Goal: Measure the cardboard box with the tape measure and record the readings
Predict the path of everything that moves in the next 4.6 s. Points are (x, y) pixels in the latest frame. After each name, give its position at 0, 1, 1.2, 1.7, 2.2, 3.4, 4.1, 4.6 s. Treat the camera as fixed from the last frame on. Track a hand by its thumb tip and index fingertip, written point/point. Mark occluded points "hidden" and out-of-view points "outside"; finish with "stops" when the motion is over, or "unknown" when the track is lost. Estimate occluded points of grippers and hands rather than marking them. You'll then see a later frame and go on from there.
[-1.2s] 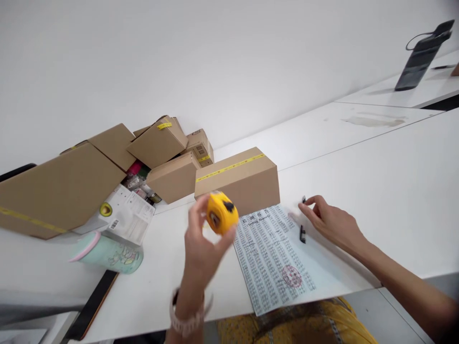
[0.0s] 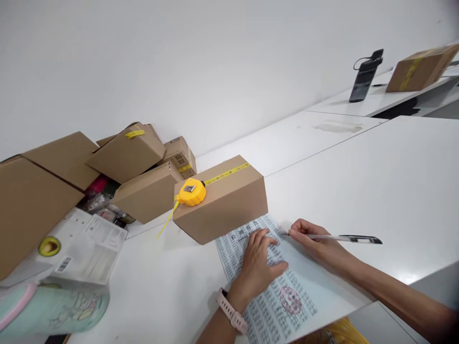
black and clear pen: (337, 237) (309, 229) (309, 231) (307, 231) (307, 230) stops
left hand: (285, 267)/(279, 248) (285, 268)/(278, 246) (276, 259)/(278, 246) (273, 258)/(277, 246) unknown
right hand: (289, 231)/(293, 239) (277, 239)/(289, 247) (277, 242)/(290, 248) (276, 242)/(290, 249) (278, 242)/(290, 248) stops

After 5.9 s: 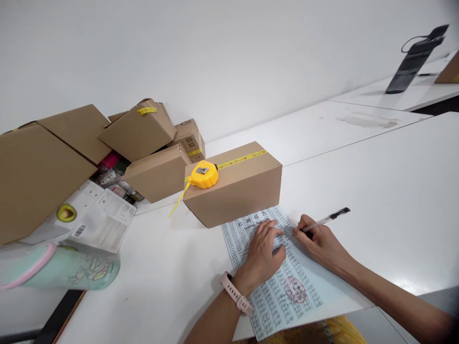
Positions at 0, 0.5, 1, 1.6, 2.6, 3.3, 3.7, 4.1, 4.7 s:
yellow tape measure: (204, 175) (204, 175) (204, 175) (204, 175) (249, 223) (153, 215) (236, 302) (239, 281) (154, 241)
black and clear pen: (323, 221) (322, 220) (322, 221) (328, 240) (408, 315) stops
cardboard box with yellow tape stripe: (234, 183) (234, 183) (234, 183) (234, 183) (234, 183) (240, 197) (266, 245) (271, 264) (271, 264)
left hand: (281, 248)/(285, 238) (281, 248)/(285, 238) (282, 249)/(285, 238) (279, 243)/(285, 235) (259, 224)/(258, 205) (114, 223)/(133, 205) unknown
right hand: (293, 229)/(305, 238) (292, 231)/(303, 237) (291, 230)/(304, 238) (325, 221)/(303, 210) (291, 203)/(279, 231) (272, 235)/(260, 212) (347, 269)/(321, 267) (299, 259)/(317, 282) (302, 191)/(315, 211)

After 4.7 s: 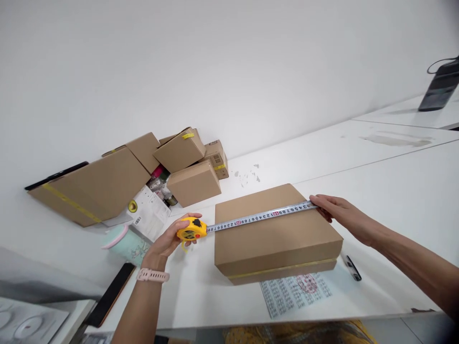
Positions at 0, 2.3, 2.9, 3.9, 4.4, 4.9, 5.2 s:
yellow tape measure: (191, 229) hidden (196, 291) outside (327, 339) (206, 330) (216, 294)
cardboard box with yellow tape stripe: (275, 234) (275, 234) (274, 240) (263, 219) (263, 219) (264, 218) (267, 220)
right hand: (308, 196)/(322, 214) (272, 172)/(269, 181) (300, 201)/(293, 196) (282, 180)/(261, 180) (280, 177)/(261, 180) (280, 172)/(276, 165) (285, 173)/(284, 177)

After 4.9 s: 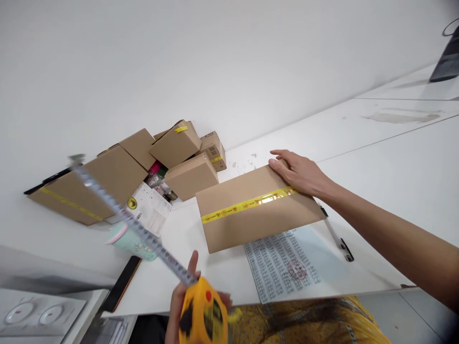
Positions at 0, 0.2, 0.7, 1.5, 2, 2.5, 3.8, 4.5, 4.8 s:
yellow tape measure: (203, 313) (212, 281) (225, 233) (304, 305) (229, 185) (225, 181) stops
black and clear pen: (337, 235) (337, 235) (337, 235) (337, 235) (339, 237) (331, 238) (329, 208) (328, 210) (326, 211)
cardboard box with yellow tape stripe: (258, 207) (261, 210) (251, 188) stops
left hand: (201, 300)/(200, 259) (212, 277)/(210, 248) (228, 225)/(222, 217) outside/(275, 250) (237, 191)/(224, 171) (276, 211)/(281, 209) (279, 219)/(295, 222) stops
right hand: (271, 160)/(269, 154) (276, 161)/(277, 165) (277, 172)/(275, 166) (337, 211)/(325, 219) (318, 211)/(319, 211) (317, 215)/(318, 209) (296, 215)/(308, 223) stops

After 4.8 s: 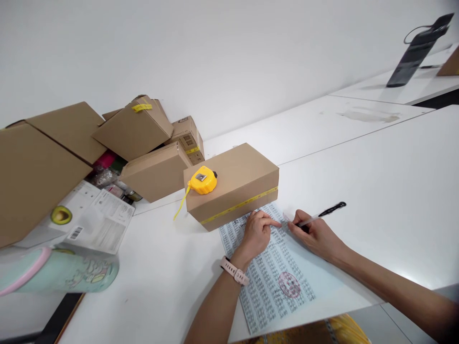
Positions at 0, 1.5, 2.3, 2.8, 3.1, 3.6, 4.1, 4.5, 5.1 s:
black and clear pen: (319, 215) (319, 211) (321, 210) (320, 212) (321, 212) (322, 212) (320, 211) (321, 210) (281, 232)
left hand: (265, 224)/(283, 227) (265, 224)/(283, 228) (265, 224)/(282, 226) (265, 224)/(283, 226) (265, 224)/(283, 226) (264, 224)/(282, 227) (265, 224)/(283, 227) (265, 224)/(283, 227) (242, 206)/(251, 201)
right hand: (286, 223)/(301, 231) (289, 222)/(301, 229) (290, 221)/(303, 228) (289, 221)/(303, 227) (290, 222)/(303, 228) (290, 221)/(305, 227) (291, 220)/(304, 227) (291, 221)/(303, 227) (309, 215)/(292, 204)

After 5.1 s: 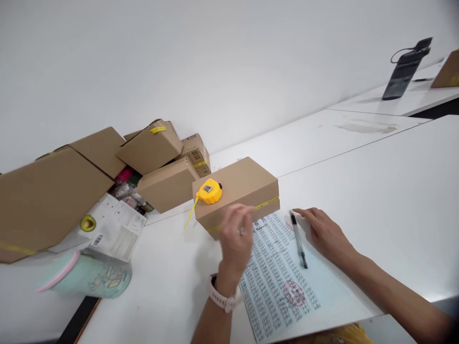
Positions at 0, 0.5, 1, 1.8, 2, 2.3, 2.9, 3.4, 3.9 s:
yellow tape measure: (209, 192) (221, 199) (208, 201) (179, 201) (179, 202) (178, 202) (262, 241) (262, 234) (267, 238)
left hand: (245, 213)/(253, 209) (211, 190)/(217, 187) (197, 194)/(204, 192) (172, 193)/(179, 196) (173, 192)/(180, 196) (172, 196)/(179, 197) (242, 234)/(259, 234) (244, 215)/(258, 220) (251, 219)/(262, 223)
right hand: (311, 223)/(294, 212) (306, 202)/(294, 204) (256, 162)/(261, 177) (251, 166)/(258, 173) (250, 167)/(256, 174) (250, 166)/(259, 173) (225, 157)/(228, 162) (225, 166)/(226, 168) (225, 168)/(226, 169)

